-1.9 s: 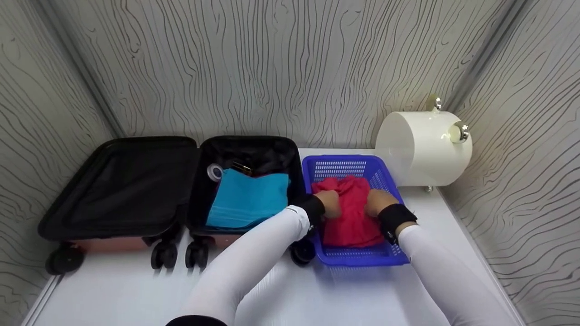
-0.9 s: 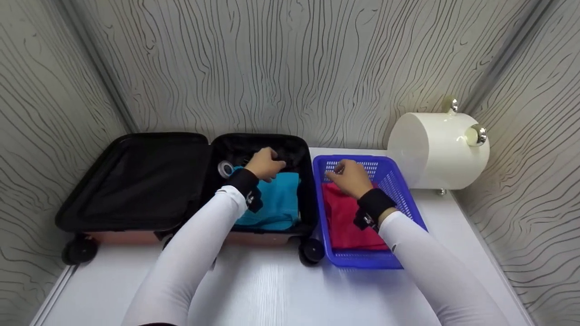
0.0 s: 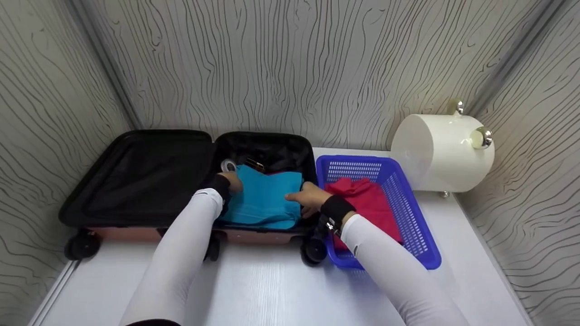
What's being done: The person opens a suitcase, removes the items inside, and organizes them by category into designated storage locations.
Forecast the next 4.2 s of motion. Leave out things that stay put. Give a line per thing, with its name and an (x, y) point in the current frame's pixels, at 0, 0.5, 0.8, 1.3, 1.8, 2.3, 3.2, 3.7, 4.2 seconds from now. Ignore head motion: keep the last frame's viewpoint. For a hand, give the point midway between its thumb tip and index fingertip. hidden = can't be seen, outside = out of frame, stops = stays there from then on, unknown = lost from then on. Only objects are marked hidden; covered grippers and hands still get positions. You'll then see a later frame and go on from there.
teal folded garment: (263, 197) (261, 198) (265, 198) (279, 191) (301, 166) (327, 160) (375, 204) (372, 224) (367, 224)
right hand: (301, 201) (295, 207) (295, 207) (298, 195) (307, 180) (352, 164) (395, 187) (398, 221) (395, 217)

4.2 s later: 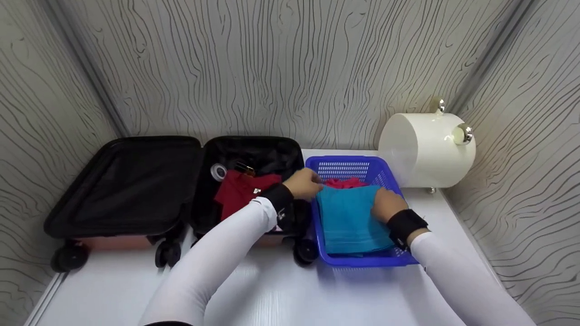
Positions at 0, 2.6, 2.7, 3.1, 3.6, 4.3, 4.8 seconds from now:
red patterned shirt: (242, 193) (277, 173) (282, 165) (304, 146) (336, 162) (358, 210) (357, 221)
left hand: (328, 194) (283, 159) (289, 154) (313, 133) (320, 152) (338, 203) (336, 218)
right hand: (384, 214) (289, 192) (292, 186) (313, 170) (363, 161) (378, 199) (383, 217)

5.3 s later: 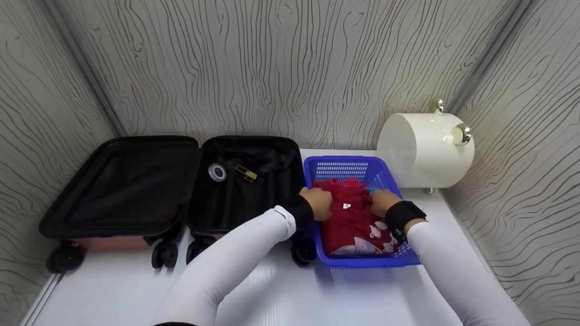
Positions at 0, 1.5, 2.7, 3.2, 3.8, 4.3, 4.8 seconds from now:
red patterned shirt: (353, 222) (338, 173) stops
blue plastic basket: (361, 212) (362, 210) (346, 170) stops
left hand: (333, 219) (279, 243) stops
right hand: (381, 214) (346, 272) (335, 216) (333, 209) (387, 156) (460, 133) (470, 145)

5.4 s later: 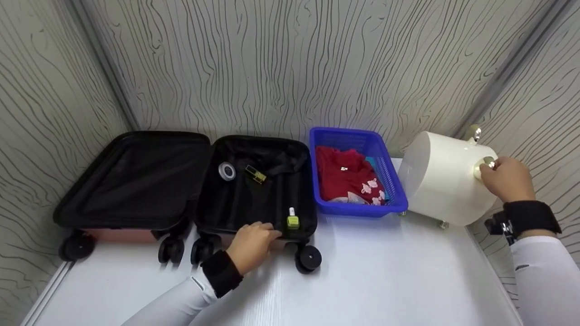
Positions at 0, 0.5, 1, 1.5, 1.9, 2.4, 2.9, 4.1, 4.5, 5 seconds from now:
cream round cosmetics organizer: (448, 178) (456, 209) (456, 233) (452, 235) (451, 241) (433, 268) (430, 268) (436, 261) (430, 263) (417, 260)
shallow arched cream drawer with gold knob: hidden hidden hidden (501, 269) (501, 269) (501, 269) (501, 269) (501, 269) (501, 269) (382, 246)
left hand: (281, 246) (280, 248) (280, 248) (281, 249) (280, 248) (280, 248) (279, 247) (332, 245) (385, 253) (383, 255)
right hand: (494, 179) (500, 213) (471, 229) (469, 226) (454, 234) (423, 225) (420, 211) (447, 230) (433, 233) (420, 229)

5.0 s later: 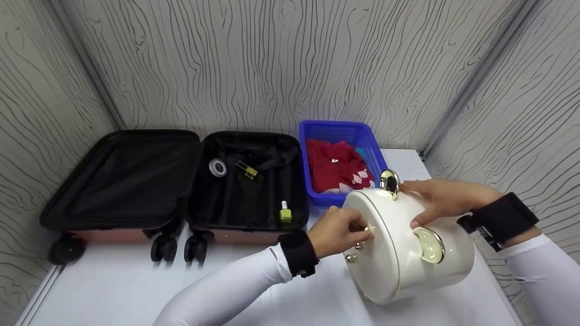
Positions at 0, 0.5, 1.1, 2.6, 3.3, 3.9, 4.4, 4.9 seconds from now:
yellow-green bottle with white cap: (285, 213) (285, 213) hidden hidden (319, 166) (371, 231) (367, 237) (363, 244)
shallow arched cream drawer with gold knob: (373, 233) (356, 244) (362, 249) stops
left hand: (375, 242) (346, 248) (333, 223) (295, 221) (324, 179) (369, 239) (366, 250) (371, 244)

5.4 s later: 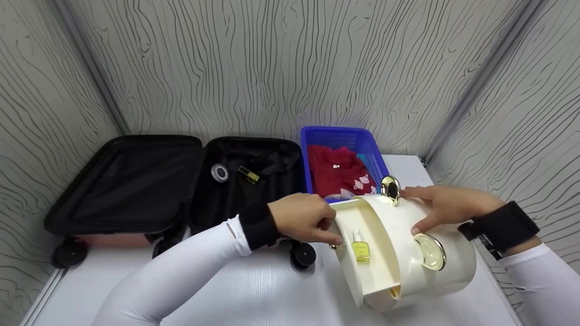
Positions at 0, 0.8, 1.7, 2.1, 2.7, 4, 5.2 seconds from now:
shallow arched cream drawer with gold knob: (359, 250) (358, 248) (373, 236) stops
wide rectangular cream drawer with gold knob: hidden hidden (363, 254) (364, 255) (362, 258) (347, 261) (347, 261)
left hand: (338, 245) (342, 257) (370, 251) (366, 262) (361, 265) (295, 200) (257, 187)

